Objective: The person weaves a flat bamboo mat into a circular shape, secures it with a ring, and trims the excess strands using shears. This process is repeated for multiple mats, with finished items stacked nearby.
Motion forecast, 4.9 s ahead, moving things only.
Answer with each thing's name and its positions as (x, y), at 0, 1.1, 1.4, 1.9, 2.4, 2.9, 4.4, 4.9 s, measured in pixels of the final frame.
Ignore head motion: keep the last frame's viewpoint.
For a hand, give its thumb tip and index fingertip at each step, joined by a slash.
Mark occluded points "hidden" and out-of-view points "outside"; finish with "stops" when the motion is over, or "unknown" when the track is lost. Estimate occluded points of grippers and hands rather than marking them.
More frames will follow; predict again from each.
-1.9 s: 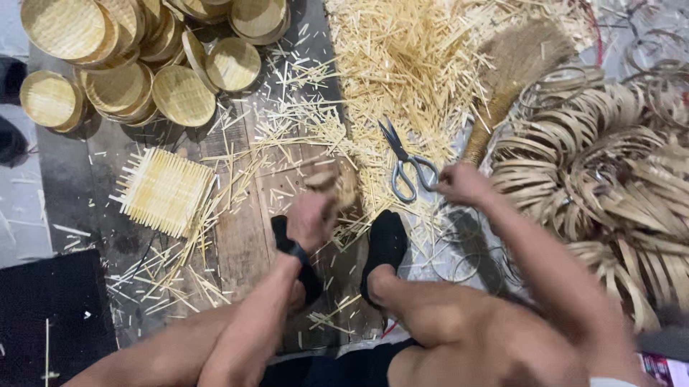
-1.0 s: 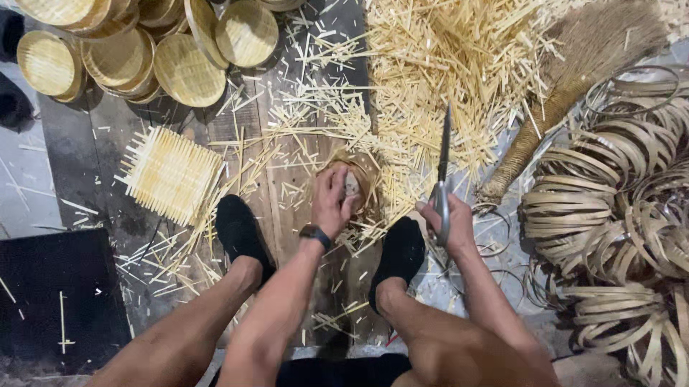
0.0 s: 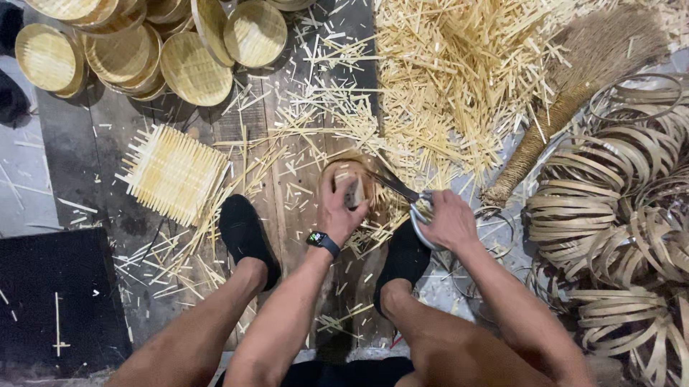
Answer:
large metal scissors: (415, 199) (410, 185) (407, 184) (412, 181) (405, 181) (401, 180) (410, 179) (443, 159)
left hand: (365, 204)/(354, 178) (360, 203)/(343, 176) (360, 204)/(355, 180) (363, 202)/(343, 169) (357, 202)/(349, 172) (369, 200)/(361, 172) (339, 181)/(326, 170) (341, 170)/(337, 166)
right hand: (412, 213)/(430, 193) (419, 193)/(431, 182) (413, 197)/(431, 192) (424, 195)/(438, 183) (410, 197)/(432, 179) (415, 191)/(426, 178) (417, 198)/(438, 185) (439, 180)/(469, 166)

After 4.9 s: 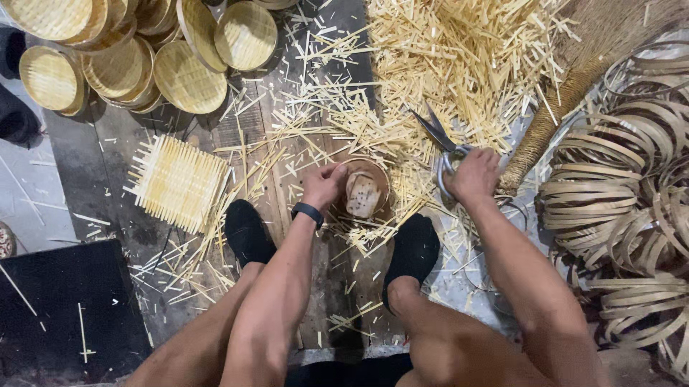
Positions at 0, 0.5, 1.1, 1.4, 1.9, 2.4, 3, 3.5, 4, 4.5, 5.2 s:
round wooden mold with block handle: (362, 191) (368, 205) (357, 197) (357, 195) (380, 200) (399, 209) (367, 201) (348, 193) (348, 193) hidden hidden
round woven bamboo tray: (361, 188) (368, 199) (355, 199) (351, 198) (365, 196) (354, 194) (234, 29) stops
square woven bamboo mat: (180, 184) (180, 184) (180, 184) (180, 184) (180, 184) (180, 184) (180, 184) (180, 184) (185, 186) (306, 190) (332, 198)
left hand: (345, 167)/(340, 164) (353, 173)/(354, 169) (338, 204)/(346, 200) (336, 199)/(337, 192) (360, 181)/(361, 173) (331, 163)/(335, 170) (348, 188)/(355, 192) (219, 193)/(196, 181) (191, 209)/(190, 212) (291, 196)/(276, 184) (309, 205)/(296, 201)
right hand: (447, 170)/(477, 154) (388, 186)/(391, 184) (378, 204)/(383, 205) (385, 194)/(388, 198) (374, 209)/(385, 201) (407, 212)/(400, 201) (390, 197)/(377, 196) (386, 204)/(380, 206) (387, 209)/(382, 211) (392, 186)/(384, 188) (408, 194)/(415, 186)

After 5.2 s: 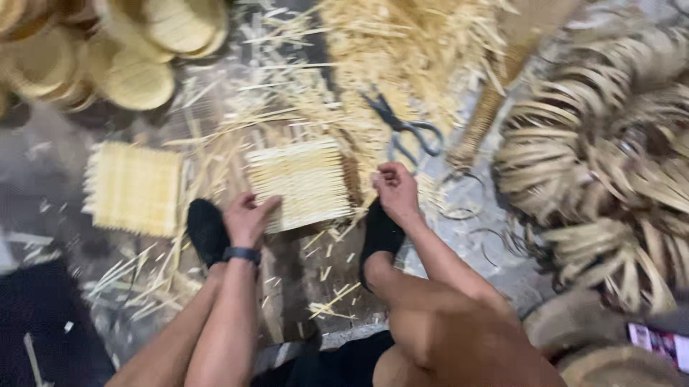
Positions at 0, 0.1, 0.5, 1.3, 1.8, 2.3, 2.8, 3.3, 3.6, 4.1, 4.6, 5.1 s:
thin bamboo ring: (458, 195) (458, 195) (458, 195) (355, 242) (270, 184) (308, 195) (311, 188) (315, 185) (312, 172) stops
left hand: (276, 198)/(262, 196) (273, 198)/(259, 193) (234, 187)/(199, 184) (270, 145)/(302, 192) (188, 147)/(213, 162) (256, 149)/(253, 171) (260, 152)/(272, 174) (265, 153)/(273, 174) (276, 169)/(275, 165) (275, 175)/(270, 173) stops
right hand: (375, 176)/(380, 168) (410, 177)/(417, 173) (471, 193)/(485, 189) (306, 216)/(309, 196) (339, 129)/(314, 149) (316, 151)/(334, 176) (337, 143)/(330, 166) (338, 146)/(341, 169) (342, 158)/(344, 159) (335, 167)/(340, 160) stops

